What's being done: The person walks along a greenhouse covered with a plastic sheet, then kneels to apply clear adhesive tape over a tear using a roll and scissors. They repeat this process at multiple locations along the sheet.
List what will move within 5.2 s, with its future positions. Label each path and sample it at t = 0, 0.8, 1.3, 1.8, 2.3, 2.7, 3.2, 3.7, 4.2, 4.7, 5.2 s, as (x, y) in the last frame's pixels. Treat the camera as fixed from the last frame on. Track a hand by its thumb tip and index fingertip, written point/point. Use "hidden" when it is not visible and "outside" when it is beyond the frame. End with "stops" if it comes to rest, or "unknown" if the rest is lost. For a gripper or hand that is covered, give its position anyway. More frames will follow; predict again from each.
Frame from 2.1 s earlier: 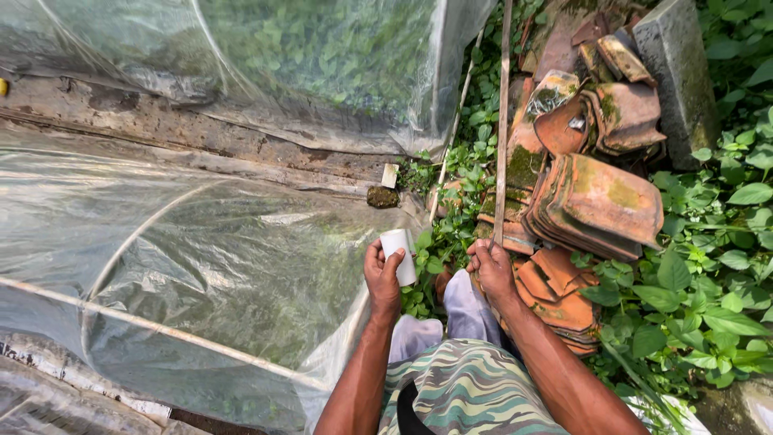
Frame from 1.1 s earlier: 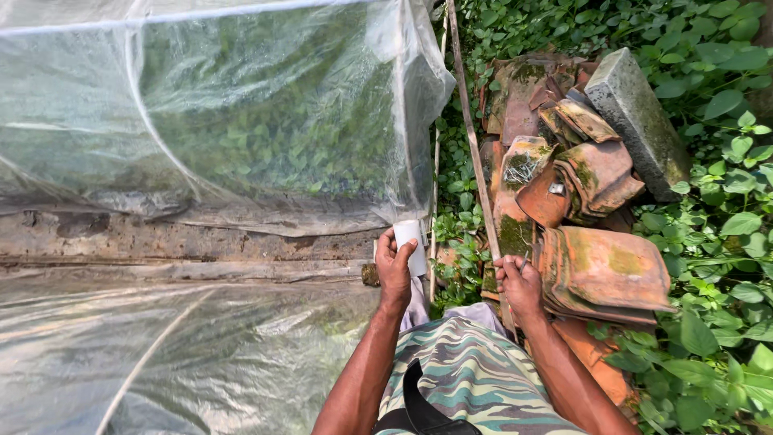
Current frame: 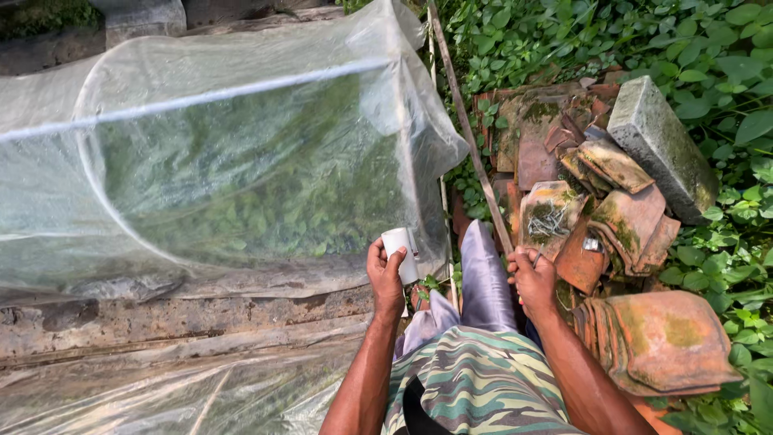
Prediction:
roll of clear tape: (401, 255) (447, 76) outside outside outside outside outside outside outside outside outside
small metal scissors: (535, 259) (568, 88) (617, 57) outside hidden hidden hidden hidden hidden hidden hidden
long wooden stick: (469, 139) outside stops
left hand: (400, 248)/(391, 236) (447, 66)/(433, 62) outside outside outside outside outside outside outside outside outside
right hand: (519, 249)/(511, 259) (547, 87)/(540, 102) (592, 56)/(583, 71) outside outside outside outside outside outside outside outside

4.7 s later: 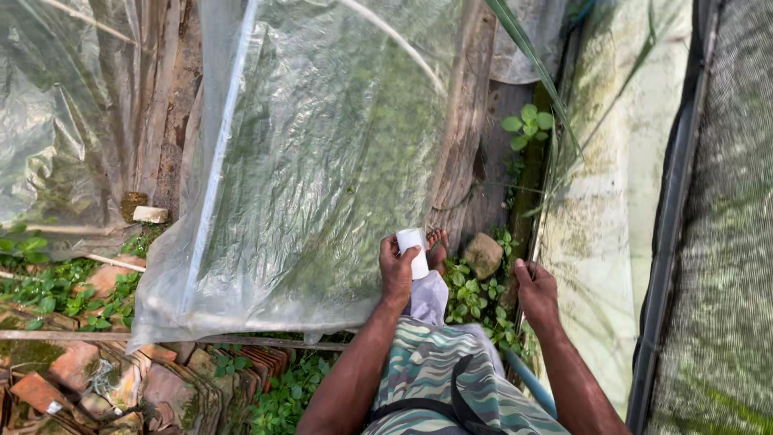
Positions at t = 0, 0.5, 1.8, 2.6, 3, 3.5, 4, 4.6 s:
roll of clear tape: (413, 253) (376, 251) (386, 235) (367, 231) (362, 216) (364, 212) stops
small metal scissors: hidden hidden hidden (341, 162) (352, 167) (364, 172) (358, 170) (366, 180)
left hand: (416, 246)/(404, 234) (373, 246)/(357, 241) (386, 232)/(375, 236) (368, 228)/(351, 224) (362, 214)/(342, 208) (364, 210)/(349, 210) stops
right hand: (519, 263)/(513, 276) (477, 192)/(481, 205) (391, 200)/(386, 201) (338, 172)/(339, 174) (348, 173)/(343, 173) (360, 182)/(353, 181) (357, 182)/(344, 174) (365, 198)/(360, 191)

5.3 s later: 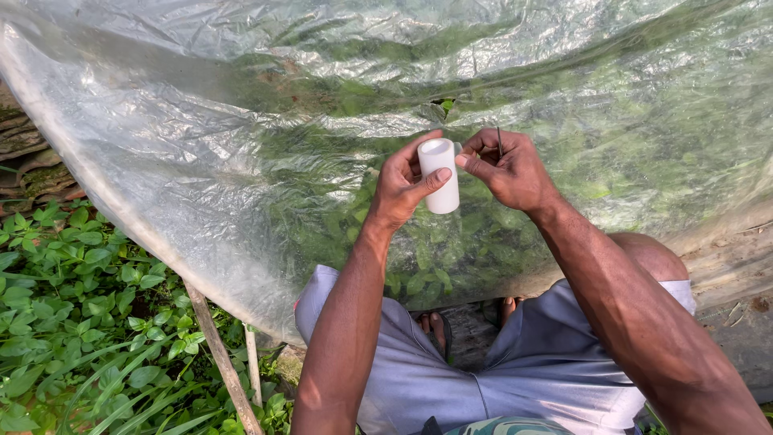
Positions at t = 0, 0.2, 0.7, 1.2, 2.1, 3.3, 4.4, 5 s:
roll of clear tape: (440, 175) (440, 174) (416, 167) (403, 156) (416, 181) (401, 119) (403, 118) (404, 113)
small metal scissors: (499, 143) (500, 142) (509, 136) (521, 137) (528, 142) (508, 95) (501, 99) (498, 97)
left hand: (446, 175)/(436, 137) (449, 174)/(443, 145) (441, 156)/(405, 141) (435, 149)/(399, 139) (432, 167)/(407, 156) (423, 115)/(388, 80) (423, 117)/(393, 87) (423, 110)/(392, 84)
right hand: (460, 159)/(466, 162) (462, 157)/(468, 160) (470, 148)/(478, 154) (477, 148)/(485, 154) (479, 143)/(492, 154) (464, 96)/(483, 103) (455, 97)/(482, 103) (452, 92)/(479, 97)

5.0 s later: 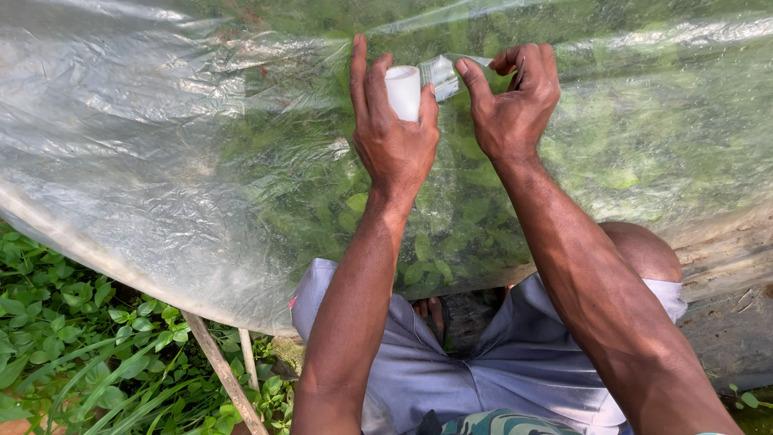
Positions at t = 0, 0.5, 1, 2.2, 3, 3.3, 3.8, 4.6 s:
small metal scissors: (521, 71) (515, 68) (512, 61) (513, 50) (537, 43) (526, 42) (535, 46) (528, 46)
right hand: (464, 64)/(497, 71) (461, 62)/(494, 69) (452, 58)/(494, 66) (450, 59)/(497, 66) (477, 48)/(516, 54) (467, 47)/(510, 51) (477, 58)/(519, 57) (474, 63)/(514, 57)

